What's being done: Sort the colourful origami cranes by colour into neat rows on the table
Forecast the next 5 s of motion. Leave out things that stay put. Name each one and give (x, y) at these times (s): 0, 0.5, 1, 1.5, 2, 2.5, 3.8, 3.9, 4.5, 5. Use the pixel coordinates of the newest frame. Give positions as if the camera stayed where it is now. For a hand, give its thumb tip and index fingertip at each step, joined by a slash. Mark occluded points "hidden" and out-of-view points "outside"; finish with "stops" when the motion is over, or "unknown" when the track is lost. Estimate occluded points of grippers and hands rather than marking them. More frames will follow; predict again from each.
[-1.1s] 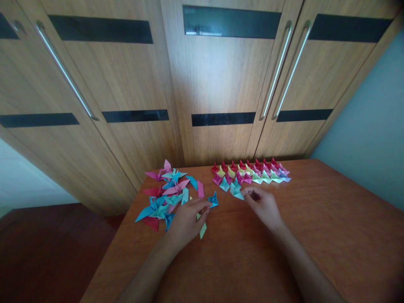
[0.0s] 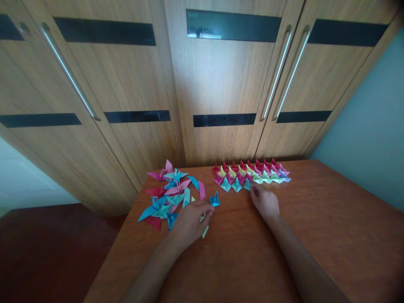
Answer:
light teal origami crane: (177, 199) (177, 199) (177, 199) (190, 194) (218, 210) (226, 216) (258, 187) stops
left hand: (210, 213)/(216, 215) (176, 195)/(179, 190) (168, 199)/(173, 199) (180, 196)/(184, 193) (207, 210)/(215, 209) (218, 218)/(223, 218) (264, 192)/(261, 190) (256, 194)/(254, 194) (158, 210)/(163, 205) (155, 215)/(161, 211)
right hand: (254, 191)/(251, 188) (253, 189)/(252, 183) (252, 191)/(250, 185) (251, 191)/(249, 186) (227, 209)/(222, 207) (232, 209)/(229, 209) (272, 192)/(270, 193) (271, 193)/(269, 194) (244, 205)/(242, 209) (244, 204)/(242, 208)

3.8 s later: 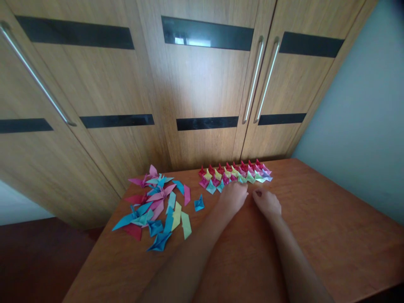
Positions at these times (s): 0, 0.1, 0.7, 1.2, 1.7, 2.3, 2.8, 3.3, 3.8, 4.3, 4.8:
light teal origami crane: (143, 219) (143, 219) (143, 219) (143, 221) (159, 214) (182, 204) (209, 215) (212, 212) (250, 180) (253, 187) (251, 186)
left hand: (246, 193)/(244, 191) (238, 196)/(237, 195) (137, 220)/(144, 214) (135, 226)/(142, 221) unknown
right hand: (255, 193)/(254, 194) (254, 193)/(253, 195) (228, 207)/(226, 212) (229, 207)/(226, 211) (228, 208)/(226, 212) (222, 211)/(219, 213) (214, 214)/(216, 215) (219, 211)/(222, 214) (255, 184)/(256, 186) (257, 191)/(261, 192) (254, 191)/(258, 189)

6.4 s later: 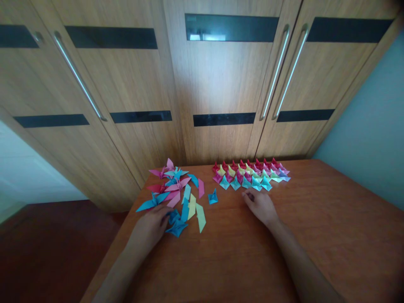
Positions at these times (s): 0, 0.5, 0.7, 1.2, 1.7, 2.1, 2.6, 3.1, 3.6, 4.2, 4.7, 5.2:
small blue origami crane: (174, 217) (174, 215) (173, 208) (218, 204) (216, 210) (224, 199) (281, 180) (277, 184) stops
left hand: (167, 216)/(175, 213) (166, 217)/(172, 214) (167, 212)/(170, 208) (207, 208)/(215, 207) (208, 212)/(216, 210) (206, 207)/(213, 200) (207, 210)/(216, 206) (207, 211)/(216, 207) (203, 209)/(210, 206) (186, 201)/(190, 199) (160, 236)/(170, 224) (167, 231)/(170, 227)
right hand: (245, 194)/(244, 197) (244, 196)/(244, 199) (244, 195)/(244, 200) (229, 204)/(226, 198) (224, 210)/(222, 210) (233, 201)/(234, 204) (287, 186)/(289, 187) (281, 191)/(284, 188) (282, 190)/(284, 188) (238, 199)/(237, 202) (236, 206)/(235, 209) (236, 206)/(235, 210)

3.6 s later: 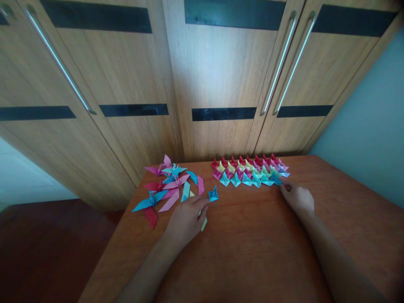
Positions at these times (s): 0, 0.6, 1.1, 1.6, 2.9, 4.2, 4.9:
small blue origami crane: (178, 231) (178, 231) (178, 231) (178, 229) (259, 185) (286, 181) (286, 181)
left hand: (204, 207)/(211, 204) (186, 200)/(189, 197) (159, 237)/(169, 224) (166, 231)/(170, 227) (211, 207)/(215, 206) (212, 211)/(218, 210) (201, 204)/(204, 198)
right hand: (282, 186)/(283, 184) (239, 196)/(238, 199) (237, 203)/(236, 206) (237, 203)/(236, 207) (263, 187)/(261, 187) (292, 187)/(292, 186) (241, 199)/(239, 203)

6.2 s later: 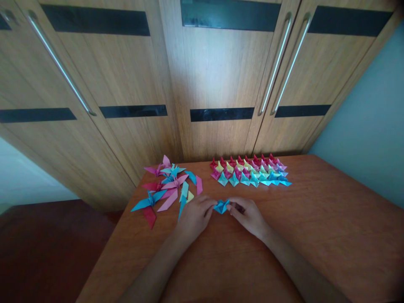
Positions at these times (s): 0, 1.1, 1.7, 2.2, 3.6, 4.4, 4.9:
small blue origami crane: (221, 206) (296, 173) (291, 177) stops
left hand: (212, 207)/(219, 207) (211, 207)/(218, 205) (211, 208)/(217, 205) (209, 206)/(215, 204) (185, 195)/(188, 192) (141, 198)/(140, 192) (142, 203)/(143, 198)
right hand: (228, 207)/(226, 208) (300, 178)/(301, 180) (295, 182)/(299, 182) (296, 182)/(299, 183) (232, 198)/(234, 205) stops

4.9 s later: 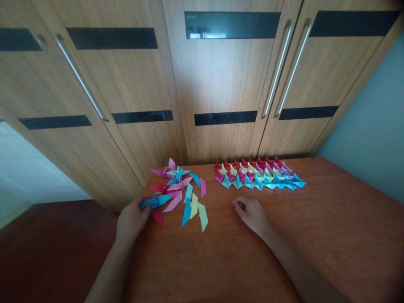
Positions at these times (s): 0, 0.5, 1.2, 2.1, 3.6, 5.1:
large blue origami crane: (156, 201) (183, 203) (225, 207) (229, 204) (229, 196) (231, 193)
right hand: (236, 203)/(237, 210) (235, 202)/(237, 210) (231, 207)/(229, 210) (242, 200)/(243, 209) (233, 198)/(232, 199) (238, 192)/(236, 192)

